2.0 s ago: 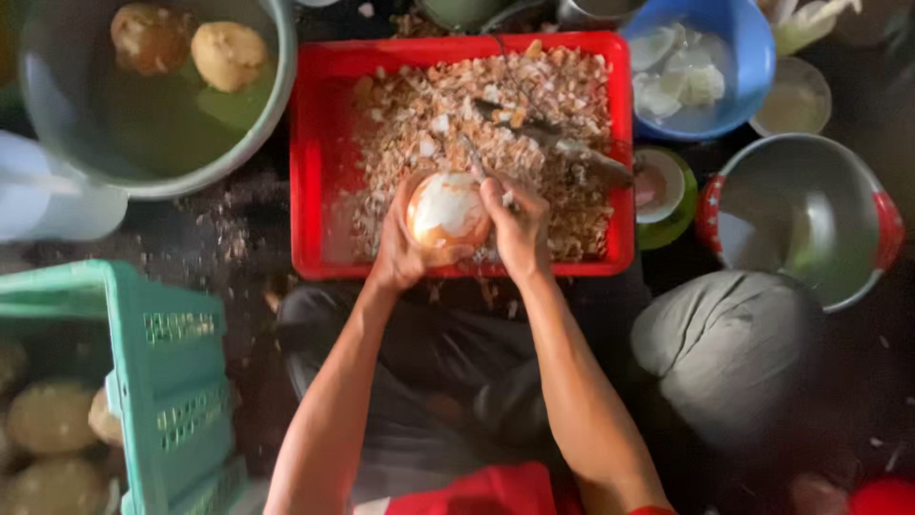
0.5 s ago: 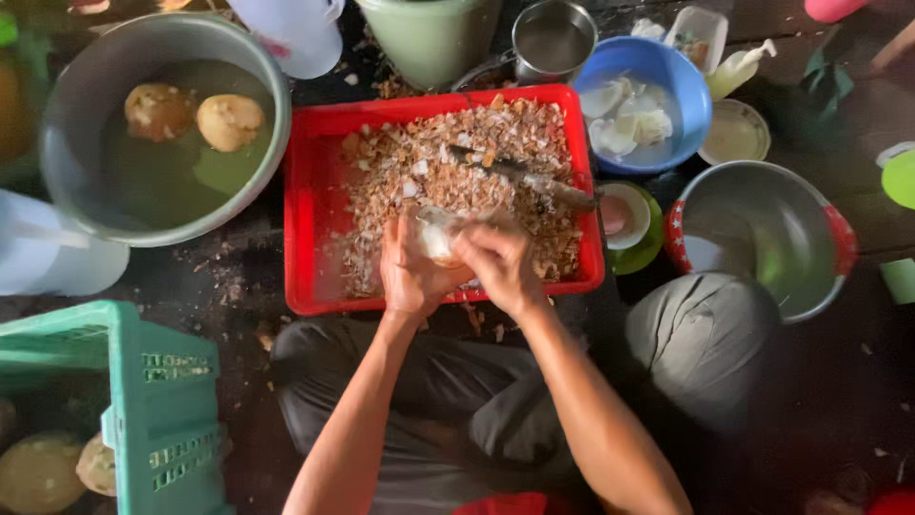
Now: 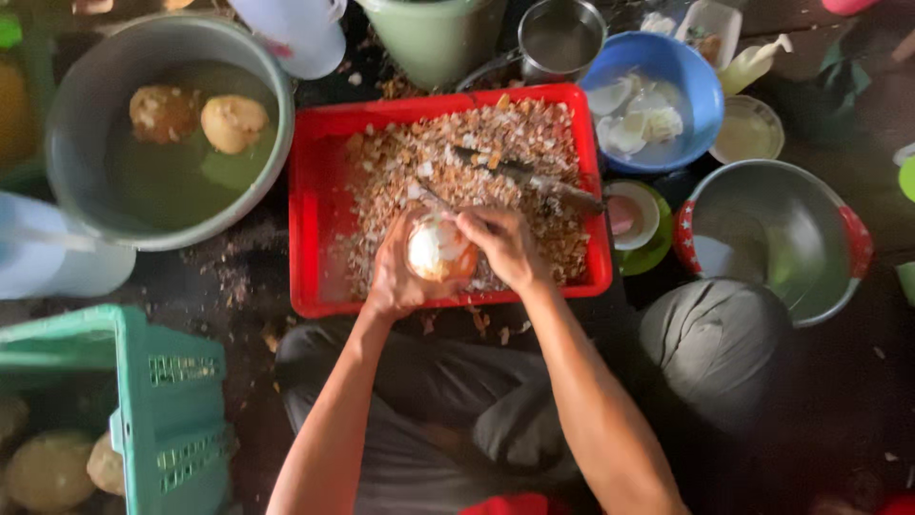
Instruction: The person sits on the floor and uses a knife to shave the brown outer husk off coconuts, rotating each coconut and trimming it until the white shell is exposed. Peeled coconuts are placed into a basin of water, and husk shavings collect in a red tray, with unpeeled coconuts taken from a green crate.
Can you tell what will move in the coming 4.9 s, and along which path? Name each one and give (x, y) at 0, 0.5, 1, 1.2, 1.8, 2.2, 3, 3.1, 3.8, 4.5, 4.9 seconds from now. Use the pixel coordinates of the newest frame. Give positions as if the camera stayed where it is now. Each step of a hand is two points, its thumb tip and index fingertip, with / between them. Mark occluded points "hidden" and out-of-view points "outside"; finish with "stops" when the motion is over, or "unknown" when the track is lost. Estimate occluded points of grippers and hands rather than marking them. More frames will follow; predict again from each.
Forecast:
partly peeled white coconut: (442, 249) (450, 246) (457, 249) (457, 234) (451, 244) (446, 251) (448, 240) (440, 245) (437, 245) (446, 232) (442, 228)
small dark-bladed knife: (453, 210) (464, 229) (507, 208) (441, 247) (471, 205) (447, 218) (449, 200) (427, 219) (432, 228) (468, 207) (479, 229)
left hand: (464, 282)/(430, 209) (482, 275)/(413, 204) (476, 285)/(430, 202) (472, 257)/(466, 217) (471, 270)/(430, 211) (466, 266)/(433, 218) (464, 262)/(429, 204) (473, 256)/(435, 202) (471, 247)/(399, 201) (469, 252)/(409, 190) (466, 254)/(411, 199)
right hand: (458, 226)/(450, 223) (462, 238)/(459, 228) (499, 218)/(493, 218) (470, 242)/(473, 237) (475, 221)/(471, 216) (468, 220)/(462, 218) (444, 223)/(440, 221) (446, 217)/(441, 212) (457, 226)/(458, 225) (463, 217)/(458, 211) (477, 228)/(467, 228)

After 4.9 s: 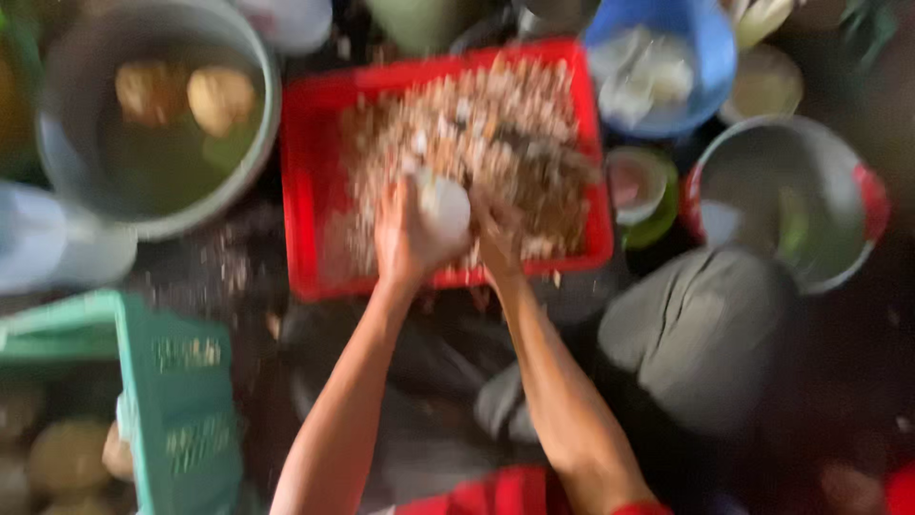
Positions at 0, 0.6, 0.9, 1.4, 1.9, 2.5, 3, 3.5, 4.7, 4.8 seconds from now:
partly peeled white coconut: (440, 210) (437, 219) (434, 223) (435, 218) (429, 226) (432, 214) (437, 207) (430, 214) (424, 217) (421, 214)
small dark-bladed knife: (479, 210) (435, 174) (442, 202) (471, 198) (457, 211) (473, 192) (440, 168) (470, 200) (483, 183) (430, 203)
left hand: (466, 236)/(408, 182) (461, 239)/(418, 178) (464, 234)/(396, 177) (462, 239)/(402, 182) (461, 239)/(404, 179) (459, 234)/(382, 173) (468, 226)/(424, 191) (385, 194)/(426, 192) (455, 243)/(388, 176) (452, 240)/(399, 176)
right hand: (476, 210)/(467, 209) (434, 198)/(430, 196) (452, 200)/(450, 194) (470, 199)/(464, 199) (457, 200)/(456, 200) (461, 196)/(459, 188) (430, 185)/(427, 186) (461, 201)/(458, 208) (475, 193)/(469, 192) (450, 207)/(447, 200)

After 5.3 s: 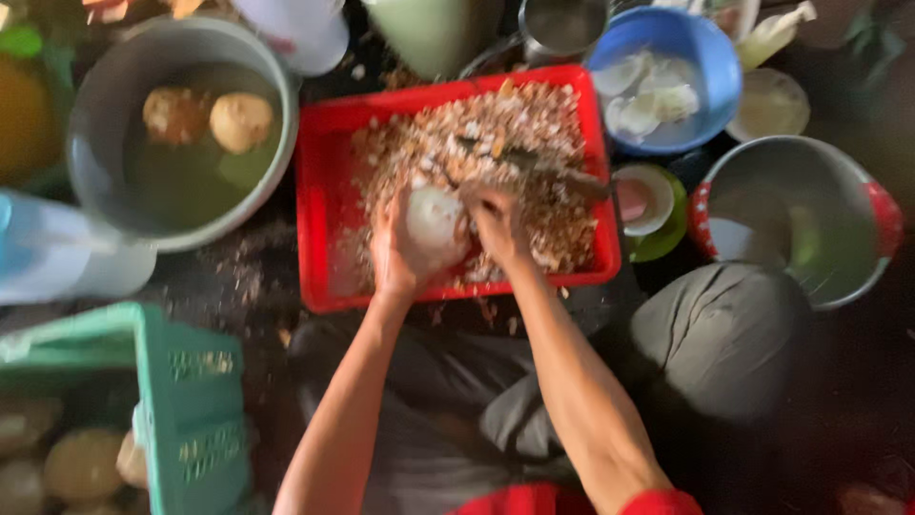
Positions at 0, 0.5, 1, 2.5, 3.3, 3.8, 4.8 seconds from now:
small dark-bladed knife: (463, 192) (467, 198) (462, 206) (464, 190) (443, 176) (464, 191) (461, 201)
left hand: (463, 242)/(404, 181) (467, 254)/(418, 187) (469, 236)/(408, 185) (460, 239)/(413, 183) (459, 246)/(424, 187) (456, 239)/(417, 182) (457, 238)/(410, 181)
right hand: (456, 196)/(450, 205) (462, 207)/(461, 202) (465, 211)/(466, 214) (456, 201)/(456, 192) (447, 187)/(437, 188) (471, 188)/(455, 200) (461, 194)/(451, 188)

